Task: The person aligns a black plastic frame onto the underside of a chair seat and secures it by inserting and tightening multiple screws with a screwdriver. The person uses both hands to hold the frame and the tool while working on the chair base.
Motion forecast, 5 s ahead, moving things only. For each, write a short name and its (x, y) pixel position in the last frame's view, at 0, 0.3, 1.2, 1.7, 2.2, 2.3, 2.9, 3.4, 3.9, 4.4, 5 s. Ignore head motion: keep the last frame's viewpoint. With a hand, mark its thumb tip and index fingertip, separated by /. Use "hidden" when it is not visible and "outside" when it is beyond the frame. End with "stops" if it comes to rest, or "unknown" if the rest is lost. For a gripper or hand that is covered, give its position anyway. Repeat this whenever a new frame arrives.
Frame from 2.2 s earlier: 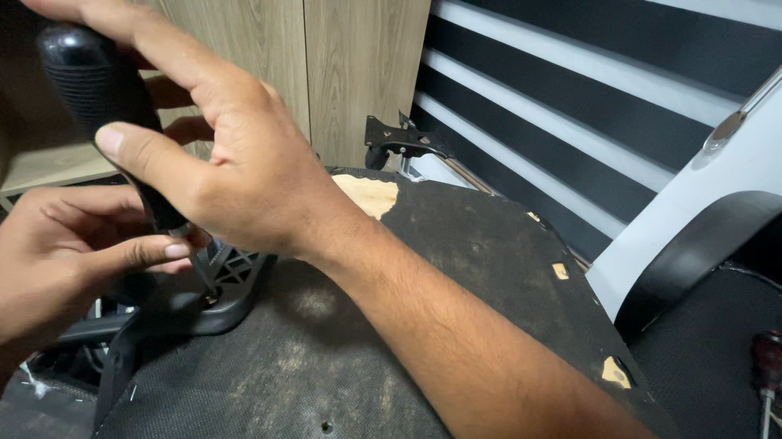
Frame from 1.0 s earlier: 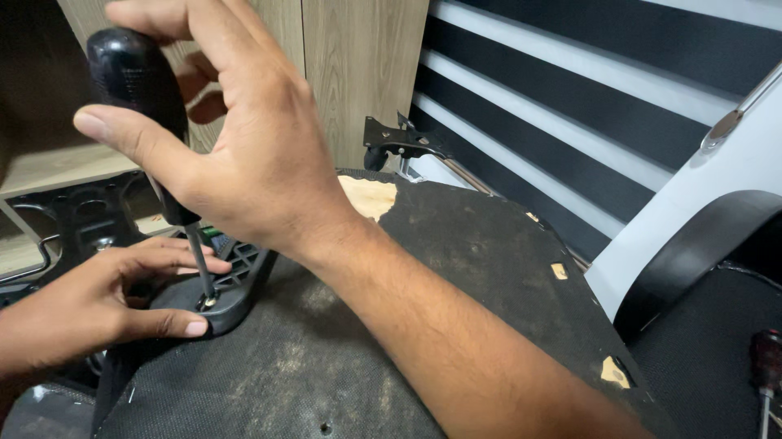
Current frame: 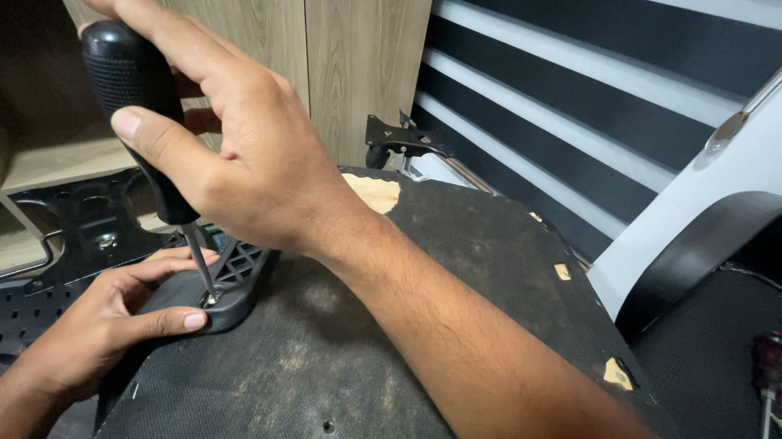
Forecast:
black-handled flathead screwdriver: (164, 187) (174, 195) (179, 200) (175, 197) (173, 201) (172, 201) (168, 200) (175, 178) stops
left hand: (204, 318)/(214, 271) (205, 317)/(215, 268) (204, 303)/(210, 272) (198, 298)/(209, 272) (203, 295)/(209, 271) stops
right hand: (114, 129)/(117, 29) (123, 131)/(125, 34) (111, 141)/(111, 39) (115, 143)/(109, 41) (114, 144)/(113, 42) (114, 144)/(113, 42) (116, 149)/(113, 44) (125, 146)/(122, 45) (118, 145)/(116, 41) (152, 131)/(144, 36) (163, 137)/(148, 39)

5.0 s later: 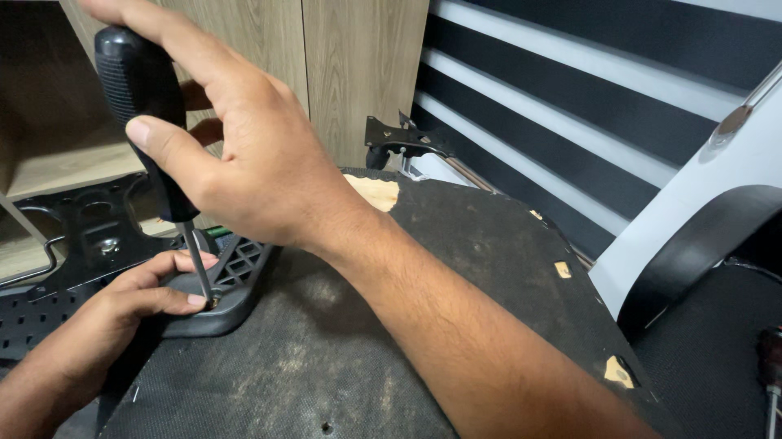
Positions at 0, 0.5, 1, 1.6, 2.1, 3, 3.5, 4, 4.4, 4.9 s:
black-handled flathead screwdriver: (166, 185) (169, 183) (164, 181) (165, 190) (198, 180) (204, 177) (216, 169) (200, 172) (209, 165) (186, 170)
left hand: (203, 299)/(208, 274) (198, 299)/(204, 278) (195, 300)/(206, 274) (199, 295)/(206, 277) (200, 290)/(205, 276) (204, 293)/(209, 275) (207, 290)/(211, 277) (189, 277)/(205, 268) (199, 274)/(214, 269) (196, 275)/(207, 271)
right hand: (156, 139)/(138, 41) (160, 141)/(138, 35) (144, 145)/(131, 39) (129, 142)/(129, 36) (164, 148)/(167, 42) (204, 138)/(210, 43) (204, 127)/(220, 34) (191, 128)/(200, 46) (199, 123)/(212, 43) (187, 129)/(187, 53)

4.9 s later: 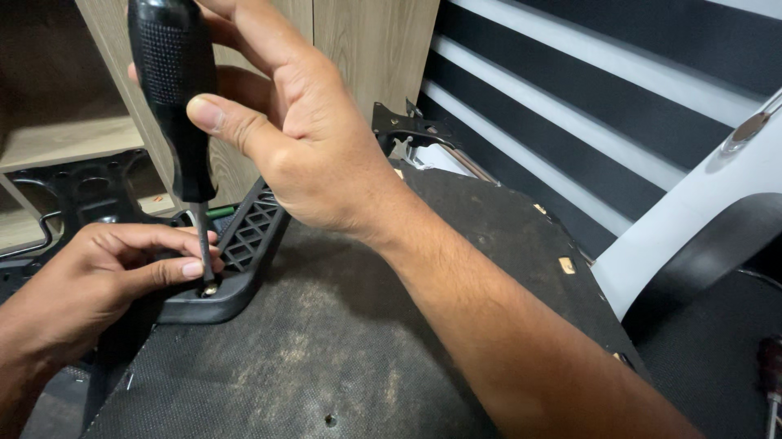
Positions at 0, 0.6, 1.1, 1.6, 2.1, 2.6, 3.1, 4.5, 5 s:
black-handled flathead screwdriver: (189, 152) (190, 159) (173, 168) (185, 172) (186, 179) (183, 164) (183, 159) (151, 174) (181, 178)
brass-colored screw: (210, 289) (213, 293) (212, 295) (210, 297) (215, 299) (223, 296) (220, 299) (224, 301) (227, 294)
left hand: (196, 262)/(208, 258) (202, 268)/(212, 266) (199, 266)/(212, 266) (195, 271)/(203, 256) (184, 242)/(187, 200) (193, 229)/(209, 191) (202, 210)/(213, 177) (200, 218)/(210, 201) (206, 163)/(225, 180)
right hand: (194, 109)/(196, 24) (181, 123)/(187, 31) (154, 137)/(171, 39) (152, 131)/(186, 41) (111, 126)/(145, 26) (124, 113)/(153, 13) (171, 97)/(160, 3) (114, 122)/(123, 37) (95, 87)/(103, 23)

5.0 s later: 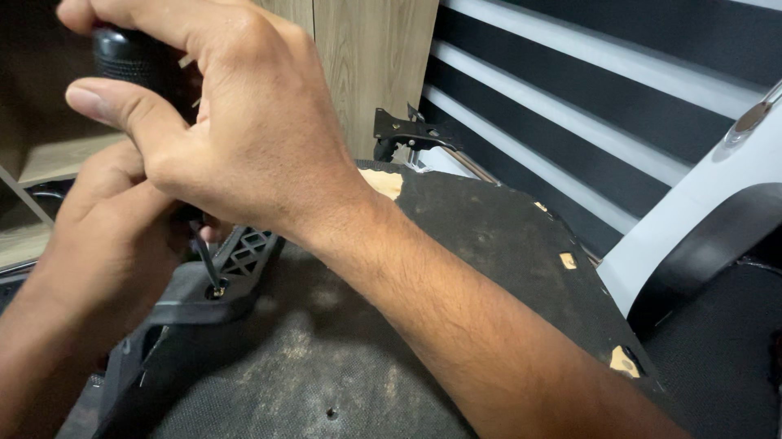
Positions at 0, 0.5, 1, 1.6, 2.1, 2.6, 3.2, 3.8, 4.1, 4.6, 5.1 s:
black-handled flathead screwdriver: (171, 183) (160, 167) (154, 147) (151, 148) (179, 143) (174, 141) (153, 154) (182, 154) (178, 155) (195, 150) (172, 153)
left hand: (195, 168)/(215, 185) (210, 148)/(208, 169) (193, 182)/(168, 195) (199, 146)/(195, 181) (202, 170)/(183, 177) (208, 155)/(207, 179) (186, 189)/(170, 196) (220, 154)/(220, 179) (210, 176)/(199, 173) (221, 166)/(225, 177) (212, 163)/(205, 182)
right hand: (84, 100)/(90, 41) (93, 94)/(107, 37) (116, 89)/(92, 28) (122, 100)/(76, 20) (125, 100)/(114, 31) (130, 93)/(127, 21) (115, 115)/(108, 25) (158, 116)/(133, 16) (145, 125)/(128, 27) (154, 122)/(151, 20) (152, 120)/(145, 18)

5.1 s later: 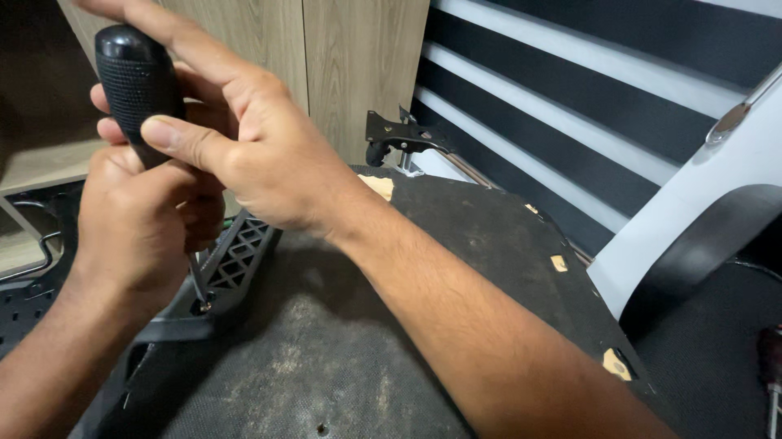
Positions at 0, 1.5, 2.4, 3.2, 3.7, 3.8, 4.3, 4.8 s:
left hand: (200, 170)/(193, 190) (173, 200)/(175, 197) (191, 176)/(187, 189) (198, 155)/(205, 172) (183, 161)/(178, 166) (185, 161)/(180, 164) (191, 156)/(196, 169) (192, 167)/(178, 190)
right hand: (137, 128)/(127, 24) (111, 148)/(96, 30) (118, 154)/(64, 51) (147, 125)/(111, 13) (122, 133)/(117, 31) (126, 131)/(125, 31) (130, 116)/(121, 20) (121, 141)/(90, 43)

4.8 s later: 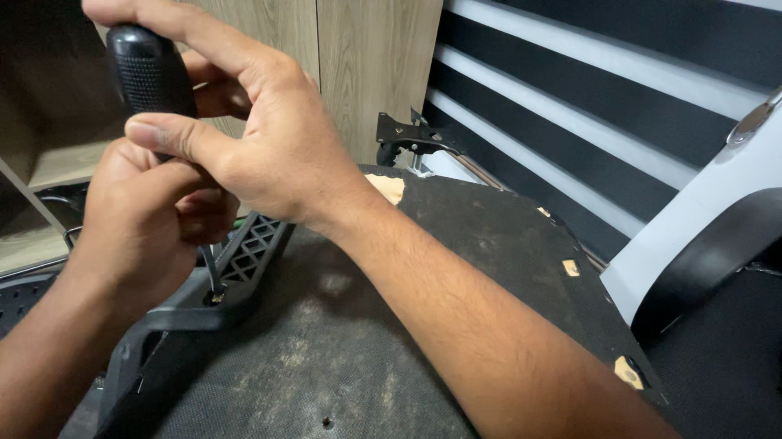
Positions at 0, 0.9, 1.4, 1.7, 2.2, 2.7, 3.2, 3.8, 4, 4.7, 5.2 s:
black-handled flathead screwdriver: (174, 159) (167, 161) (181, 157) (170, 163) (247, 145) (384, 229) (494, 279) (761, 342) (720, 368) (724, 382) (724, 382)
left hand: (212, 167)/(198, 189) (210, 162)/(207, 182) (213, 166)/(200, 183) (192, 172)/(182, 181) (219, 211)/(241, 179) (273, 286)/(229, 236) (275, 286)/(253, 237) (264, 279)/(248, 233) (266, 280)/(255, 239) (260, 283)/(251, 252) (257, 283)/(250, 251)
right hand: (147, 141)/(123, 45) (169, 137)/(138, 43) (152, 140)/(125, 33) (127, 144)/(109, 32) (228, 65)/(242, 27) (343, 163)/(352, 146) (452, 229)/(461, 205) (748, 287)/(778, 273) (719, 322)/(754, 308) outside outside

